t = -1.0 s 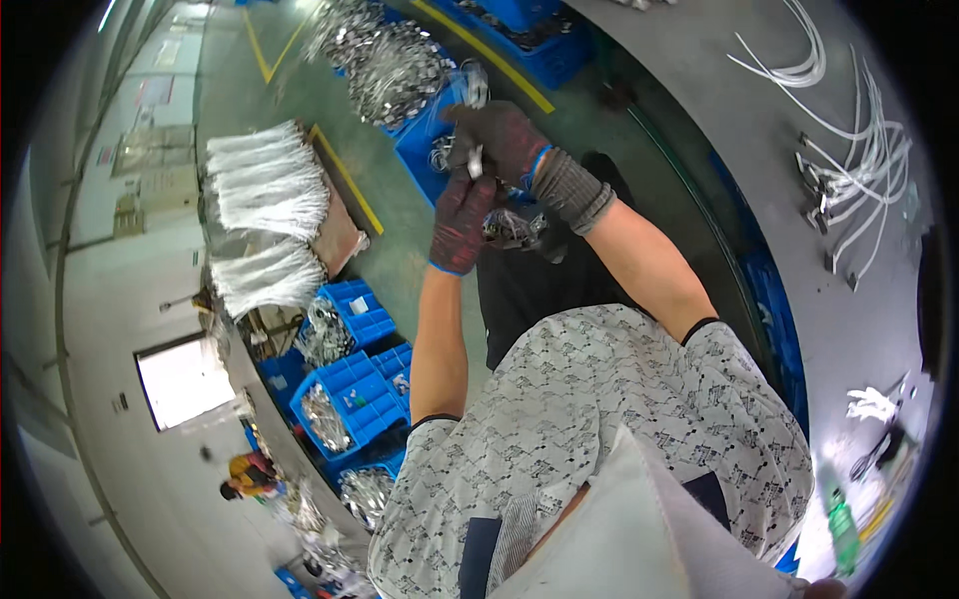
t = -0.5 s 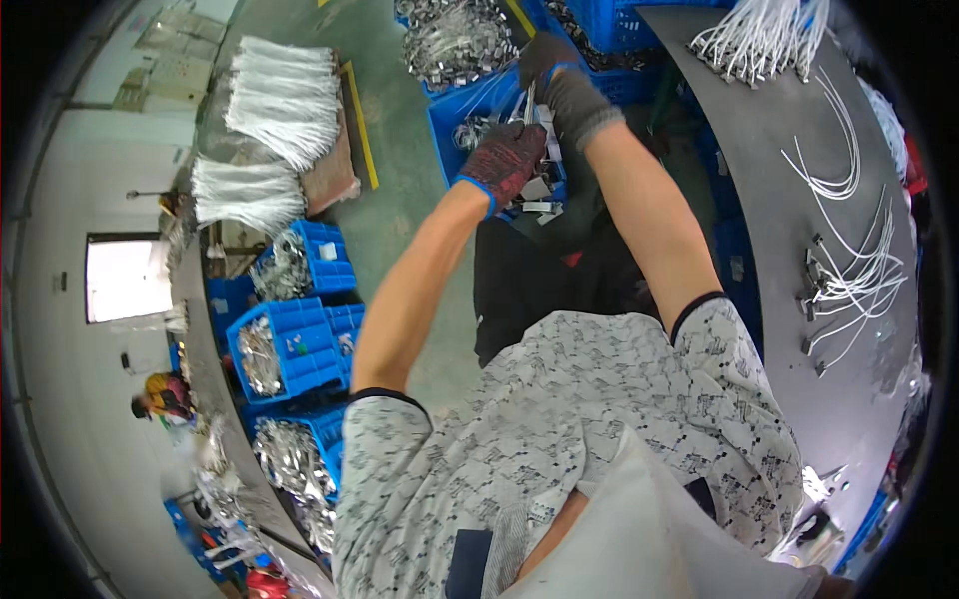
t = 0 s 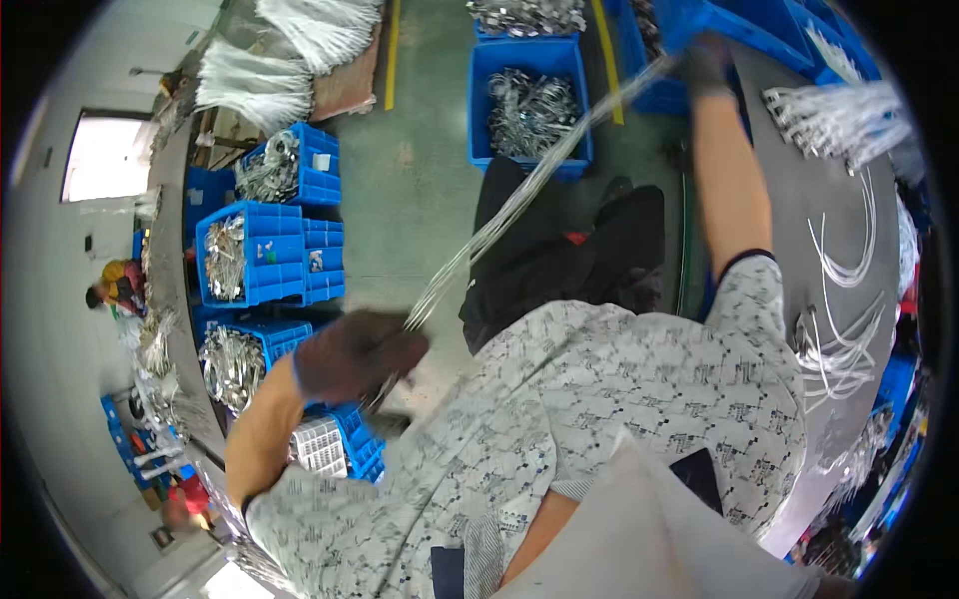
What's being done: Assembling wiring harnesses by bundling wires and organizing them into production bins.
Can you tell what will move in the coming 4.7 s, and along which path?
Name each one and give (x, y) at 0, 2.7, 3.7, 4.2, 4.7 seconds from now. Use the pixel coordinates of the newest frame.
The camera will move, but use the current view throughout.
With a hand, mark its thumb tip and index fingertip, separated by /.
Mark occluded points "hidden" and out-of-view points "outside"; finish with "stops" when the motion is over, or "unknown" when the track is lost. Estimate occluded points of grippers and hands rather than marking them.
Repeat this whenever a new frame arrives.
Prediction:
bunch of thin grey wires with connectors: (517, 202) (525, 50) outside outside (906, 266)
left hand: (436, 318)/(428, 332) (524, 131)/(519, 127) (543, 85)/(540, 59) (618, 49)/(614, 24) (865, 274)/(871, 276)
right hand: (706, 48)/(712, 38) (544, 65)/(536, 51) (651, 1)/outside unknown

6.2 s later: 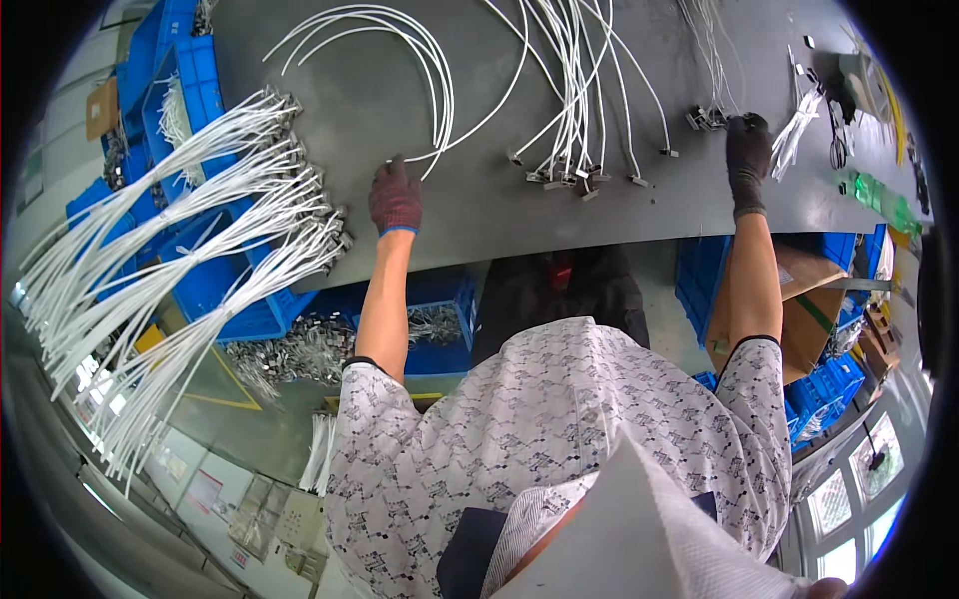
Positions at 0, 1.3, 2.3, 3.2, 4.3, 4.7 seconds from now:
white sleeve tube: (509, 87) (557, 130) (656, 99) (701, 243) (699, 241) (587, 102)
thin wire with connector: (734, 75) (733, 198) (679, 254) (686, 308) (689, 287) hidden
left hand: (411, 179)/(396, 159) (534, 235)/(536, 216) (674, 189)/(673, 180) (696, 279)/(695, 275) (696, 287)/(696, 274) (555, 164)/(535, 146)
right hand: (733, 117)/(745, 118) (692, 286)/(692, 281) (688, 330)/(688, 328) (676, 335)/(674, 317) (700, 276)/(693, 252) (704, 142)/(711, 138)

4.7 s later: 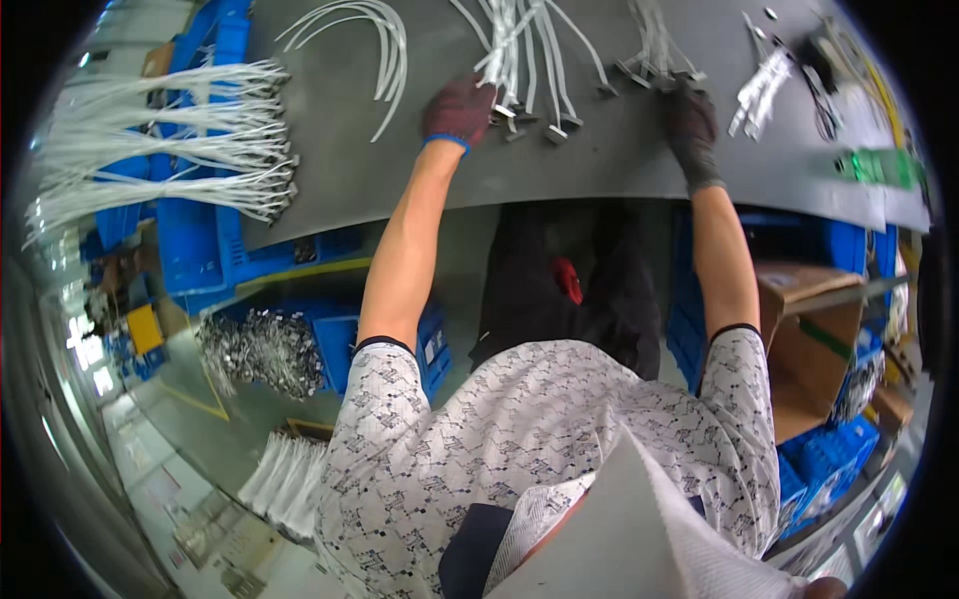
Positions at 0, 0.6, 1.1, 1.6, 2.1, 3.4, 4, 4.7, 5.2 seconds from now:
white sleeve tube: (387, 18) (359, 30) (463, 44) (406, 23) (601, 105) (576, 44) hidden hidden hidden
white sleeve tube: hidden hidden (353, 15) (353, 15) (353, 15) (353, 15) (364, 9) (450, 32) (403, 19)
thin wire with connector: (662, 57) (687, 109) (681, 187) (651, 205) (655, 246) (589, 142) hidden hidden hidden
thin wire with connector: hidden hidden hidden hidden hidden hidden (665, 101) (676, 181) (648, 206)
left hand: (473, 97)/(459, 89) (391, 143)/(390, 143) (616, 115)/(617, 113) (591, 50)/(593, 55) (630, 176)/(634, 174) (595, 117)/(589, 121) (383, 92)/(376, 96) (589, 115)/(593, 111) (560, 43)/(559, 45)
right hand: (652, 89)/(661, 87) (691, 216)/(694, 205) (661, 334)/(663, 322) (674, 338)/(672, 333) (663, 324)/(660, 314) (647, 105)/(651, 105) (681, 185)/(681, 179) (665, 329)/(663, 323) (676, 335)/(674, 334)

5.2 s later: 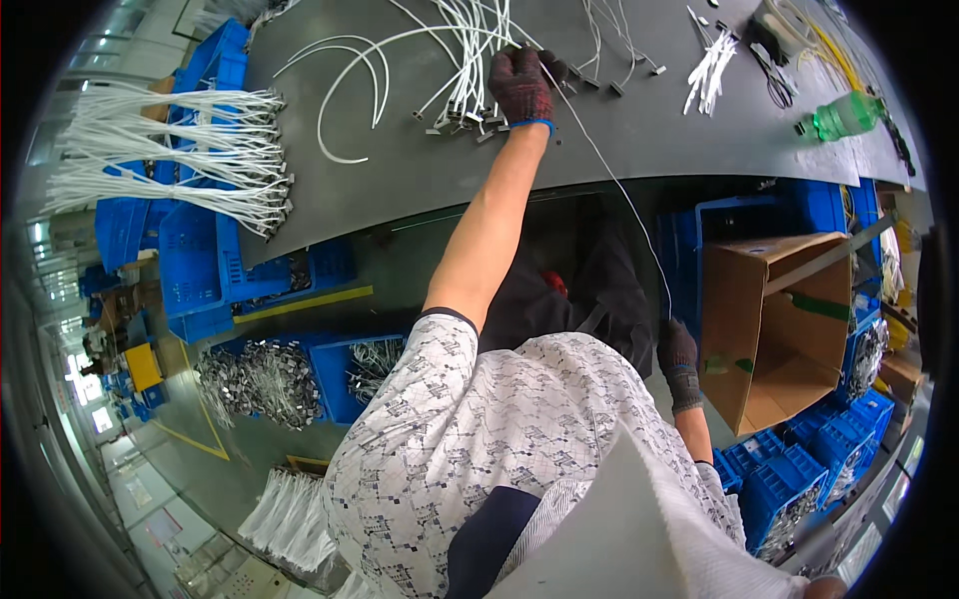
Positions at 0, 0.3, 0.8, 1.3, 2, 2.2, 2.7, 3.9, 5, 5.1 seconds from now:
white sleeve tube: (397, 36) (429, 19) (592, 105) (631, 135) hidden hidden hidden hidden hidden hidden
white sleeve tube: (352, 37) (352, 37) (352, 37) (352, 37) (352, 37) (362, 31) (383, 53) (576, 89) hidden hidden
thin wire with connector: (622, 192) (624, 198) (649, 233) (646, 226) hidden hidden hidden hidden hidden hidden
thin wire with connector: hidden hidden hidden hidden hidden (637, 59) (658, 179) (644, 240) hidden hidden
left hand: (527, 48)/(527, 51) (544, 73)/(545, 74) (625, 172)/(628, 178) (650, 204)/(653, 205) (398, 110)/(391, 112) (385, 118)/(382, 123) (437, 111)/(442, 106) (629, 172)/(633, 180) (403, 98)/(392, 104) (379, 118)/(365, 121)
right hand: (666, 326)/(665, 326) (666, 335)/(663, 333) (643, 280)/(641, 270) (634, 216)/(661, 191) (615, 87)/(633, 95) (623, 98)/(631, 99) (668, 335)/(670, 327) (644, 301)/(644, 290) (594, 73)/(607, 77) (606, 82)/(611, 86)

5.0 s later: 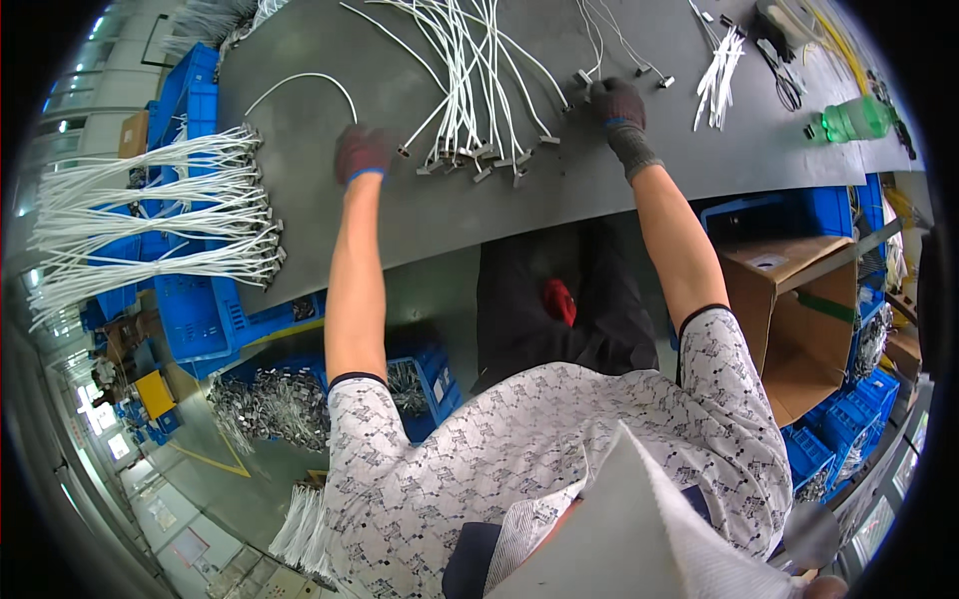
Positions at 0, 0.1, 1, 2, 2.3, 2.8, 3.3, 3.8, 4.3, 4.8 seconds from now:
bundle of white sleeved wires: (469, 75) (469, 75) (469, 75) (469, 75) (469, 75) (469, 75) (480, 77) (454, 63) (469, 74) (375, 28)
white sleeve tube: (312, 75) (317, 73) (429, 56) (421, 26) (491, 70) (599, 145) hidden hidden hidden hidden
thin wire with connector: (598, 45) (609, 49) (657, 217) (656, 237) (629, 242) (644, 273) hidden hidden hidden hidden
left hand: (388, 129)/(377, 135) (364, 150)/(350, 153) (596, 132)/(596, 129) (593, 137)/(593, 140) (573, 152)/(580, 153) (650, 254)/(650, 244) (510, 120)/(505, 118) (474, 23)/(428, 51) (490, 62)/(459, 61) (436, 14)/(433, 14)
right hand: (595, 85)/(608, 87) (608, 94)/(612, 96) (673, 333)/(669, 323) (667, 329)/(667, 327) (650, 306)/(644, 296) (633, 265)/(666, 232) (677, 194)/(657, 194) (673, 167)/(665, 171) (695, 166)/(690, 167) (697, 143)/(704, 148)

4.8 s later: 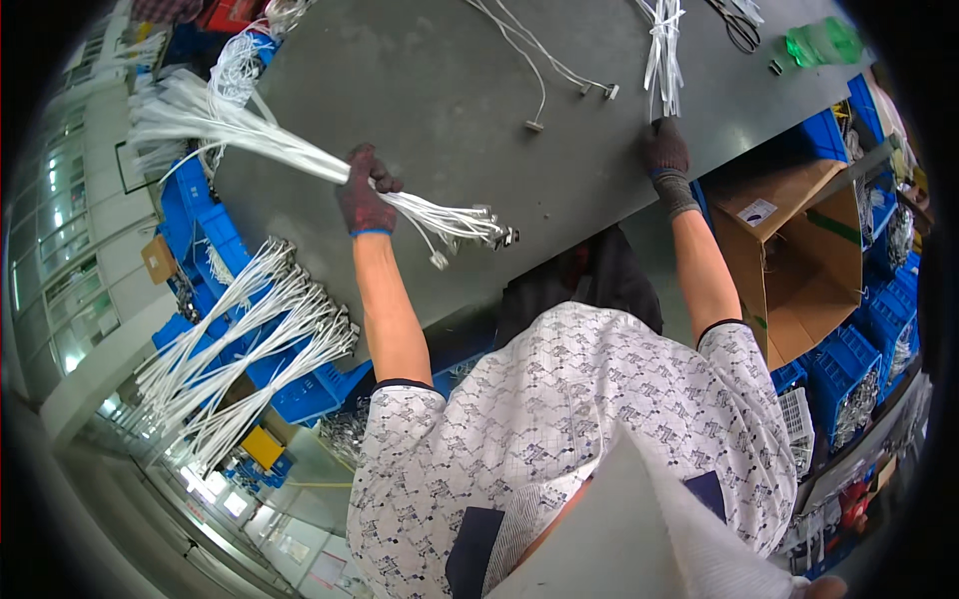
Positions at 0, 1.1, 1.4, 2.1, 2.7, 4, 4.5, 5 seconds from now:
bundle of white sleeved wires: (333, 168) (320, 197) (318, 205) (340, 199) (334, 211) (353, 204) (342, 238) (356, 209)
white twist tie: (653, 99) (462, 105) (410, 120) (402, 221) (400, 292) (367, 177) (388, 220) (394, 217)
left hand: (372, 155)/(370, 150) (334, 204)/(302, 200) (318, 213)/(298, 210) (364, 216)/(353, 192) (364, 226)/(378, 216) (358, 188)/(370, 183) (373, 227)/(377, 215) (377, 222)/(370, 213)
right hand: (645, 126)/(656, 124) (488, 120)/(495, 114) (443, 123)/(446, 113) (414, 290)/(417, 284) (392, 265)/(390, 256) (380, 201)/(390, 196) (412, 209)/(385, 204) (401, 212)/(395, 208)

